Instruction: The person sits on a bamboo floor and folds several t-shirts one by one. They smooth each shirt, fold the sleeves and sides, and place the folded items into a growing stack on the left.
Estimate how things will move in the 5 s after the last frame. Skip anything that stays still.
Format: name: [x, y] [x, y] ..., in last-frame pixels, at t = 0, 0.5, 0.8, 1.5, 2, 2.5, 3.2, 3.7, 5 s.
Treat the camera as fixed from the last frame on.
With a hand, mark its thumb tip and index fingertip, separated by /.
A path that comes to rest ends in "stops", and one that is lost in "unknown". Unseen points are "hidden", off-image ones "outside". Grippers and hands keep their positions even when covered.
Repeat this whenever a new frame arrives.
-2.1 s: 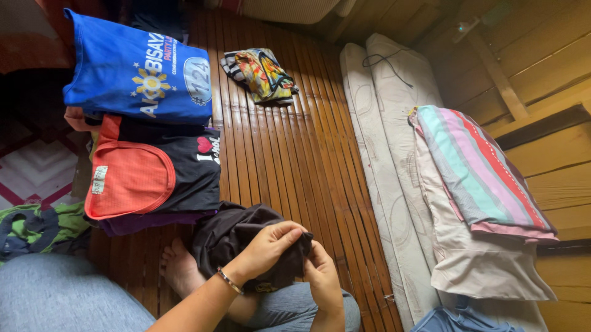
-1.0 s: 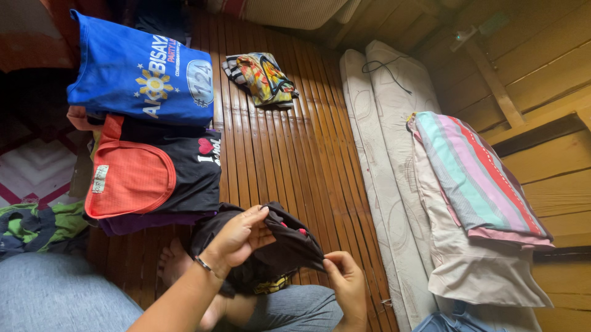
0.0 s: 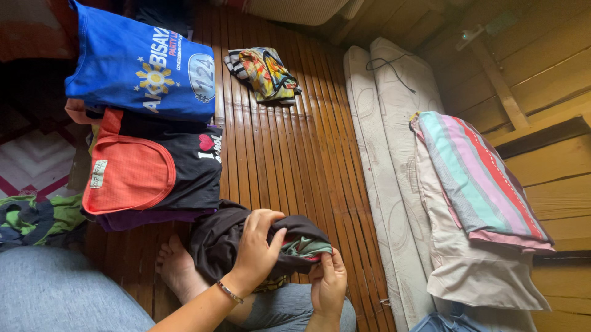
dark t-shirt with yellow print: [238, 242] [238, 240] [237, 240] [265, 239] [279, 230] [295, 230] [276, 231] [269, 230] [277, 234]
left hand: [285, 234]/[281, 224] [297, 244]/[298, 245] [296, 243]/[297, 243] [238, 265]/[235, 256] [252, 199]/[254, 197] [243, 204]/[249, 202] [272, 235]/[270, 229] [252, 252]/[258, 245] [272, 215]/[276, 220]
right hand: [327, 251]/[322, 245] [319, 252]/[314, 245] [304, 260]/[311, 239] [388, 225]/[399, 218] [283, 273]/[280, 263] [337, 275]/[339, 263] [283, 246]/[292, 254] [282, 252]/[285, 256] [289, 250]/[286, 248]

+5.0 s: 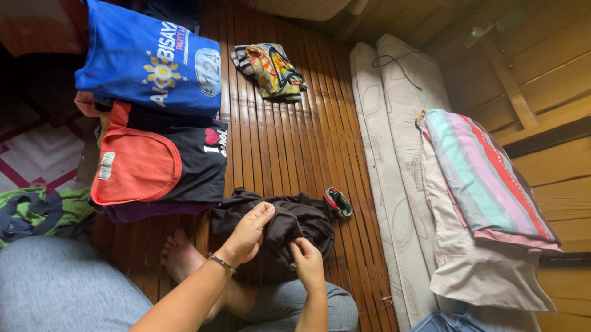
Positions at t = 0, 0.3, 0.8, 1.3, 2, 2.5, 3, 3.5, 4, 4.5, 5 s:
dark t-shirt with yellow print: [279, 228] [283, 225] [284, 230] [273, 225] [283, 233] [442, 228] [334, 190] [286, 181] [305, 181] [297, 197] [307, 211]
left hand: [274, 208]/[279, 214] [292, 224]/[294, 232] [275, 215]/[272, 218] [306, 258]/[306, 237] [267, 218]/[271, 211] [345, 156]/[350, 140] [294, 90]/[289, 81] [290, 265]/[294, 266] [299, 215]/[299, 225] [308, 161]/[309, 156] [245, 163]/[236, 152]
right hand: [290, 243]/[288, 242] [298, 238]/[290, 233] [361, 267]/[357, 265] [342, 254]/[339, 245] [260, 284]/[263, 282] [550, 307]/[586, 284] [281, 206]/[291, 188] [334, 251]/[341, 243] [307, 237]/[305, 234] [337, 249]/[333, 239] [394, 284]/[392, 274]

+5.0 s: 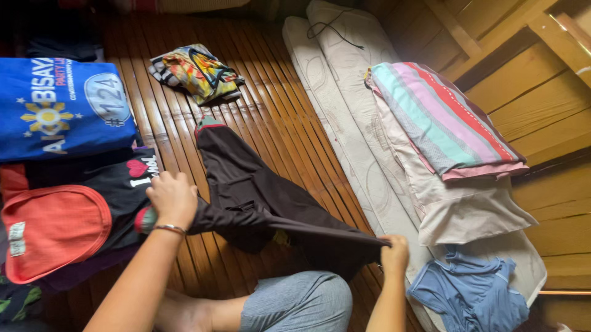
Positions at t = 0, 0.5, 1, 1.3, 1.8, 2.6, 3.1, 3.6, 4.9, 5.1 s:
dark t-shirt with yellow print: [277, 210] [272, 214] [276, 212] [274, 210] [274, 205] [273, 213] [311, 190] [381, 60] [285, 195] [285, 192]
left hand: [194, 188]/[180, 181] [229, 247]/[233, 241] [214, 206]/[217, 218] [226, 222]/[209, 225] [208, 162]/[203, 167] [206, 200]/[207, 203] [221, 70]/[220, 72] outside [201, 225]/[187, 223] [197, 212]/[191, 211]
right hand: [387, 246]/[381, 237] [386, 251]/[383, 244] [377, 236]/[377, 231] [358, 246]/[356, 249] [381, 238]/[377, 238] [377, 247]/[374, 246] [429, 179]/[428, 185] [555, 159]/[571, 153] [345, 245]/[348, 239] [350, 240]/[354, 233]

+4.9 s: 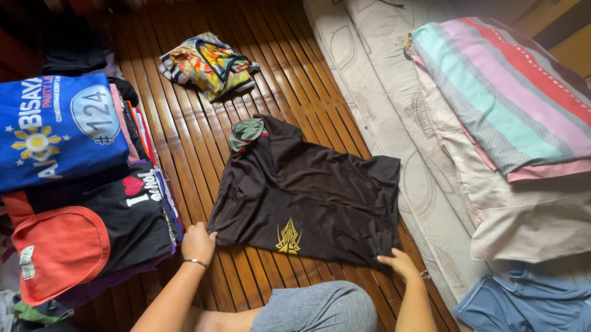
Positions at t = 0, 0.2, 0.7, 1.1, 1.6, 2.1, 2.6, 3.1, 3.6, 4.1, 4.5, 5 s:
dark t-shirt with yellow print: [305, 198] [305, 196] [324, 124] [323, 171] [306, 196] [301, 215] [309, 213] [295, 215] [300, 216] [291, 215] [296, 214] [303, 209]
left hand: [216, 232]/[203, 230] [212, 219]/[205, 218] [171, 36]/[172, 40] [223, 173]/[213, 165] [211, 198]/[205, 190] [217, 239]/[215, 238] [253, 162]/[242, 156] [284, 233]/[292, 213] [227, 247]/[226, 230] [216, 247]/[222, 238] [232, 270]/[237, 266] [243, 173]/[236, 167]
right hand: [374, 256]/[379, 247] [380, 250]/[387, 241] [477, 136]/[487, 130] [434, 214]/[441, 204] [415, 243]/[415, 236] [381, 249]/[389, 241] [278, 238]/[278, 227] [326, 215]/[324, 212] [306, 267]/[315, 273] [351, 205]/[353, 196] [353, 261]/[349, 256] [385, 183]/[386, 181]

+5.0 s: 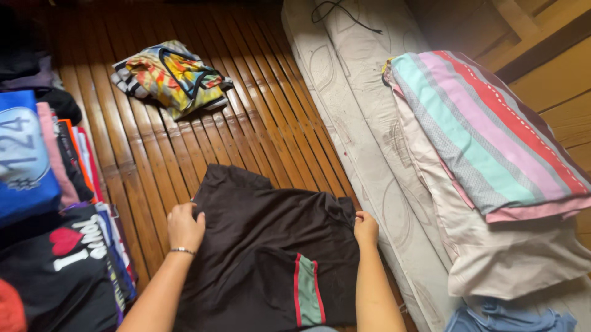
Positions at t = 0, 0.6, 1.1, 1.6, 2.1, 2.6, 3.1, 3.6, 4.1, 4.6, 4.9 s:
dark t-shirt with yellow print: [272, 249] [271, 246] [280, 267] [270, 274] [265, 281] [263, 281] [261, 291] [273, 276] [270, 279] [254, 284] [255, 284]
left hand: [202, 213]/[194, 206] [192, 171]/[190, 173] [173, 269]/[166, 261] [184, 222]/[170, 225] [213, 288]/[215, 280] outside [189, 321]/[201, 315] [183, 258]/[186, 251] [180, 273]/[182, 254] [179, 308]/[178, 289] [174, 320]/[171, 303]
right hand: [357, 215]/[358, 212] [372, 196]/[374, 198] [397, 275]/[399, 267] [272, 274]/[272, 262] [274, 264]/[273, 258] outside/[240, 316] outside [346, 261]/[364, 247] [357, 273]/[358, 258] [314, 276]/[323, 258] [314, 288]/[313, 274]

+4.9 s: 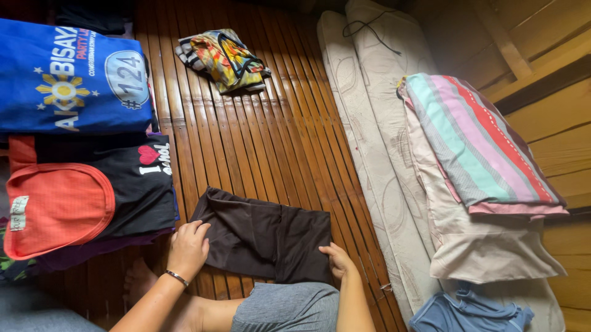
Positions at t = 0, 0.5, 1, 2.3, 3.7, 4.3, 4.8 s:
dark t-shirt with yellow print: [266, 240] [241, 224] [231, 230] [231, 183] [119, 198] stops
colorful tie-dye top: [228, 59] [228, 59] [228, 59] [228, 59] [228, 59] [241, 54] [247, 112]
left hand: [206, 240]/[207, 225] [200, 247]/[198, 230] [206, 251]/[199, 241] [184, 218]/[173, 192] [237, 207]/[230, 184] [255, 198]/[243, 181] [220, 195]/[206, 179]
right hand: [319, 247]/[318, 239] [215, 234]/[227, 214] [250, 231]/[250, 226] [261, 207]/[257, 196] [257, 140]/[253, 136] [242, 94]/[241, 90] [300, 127]/[298, 111]

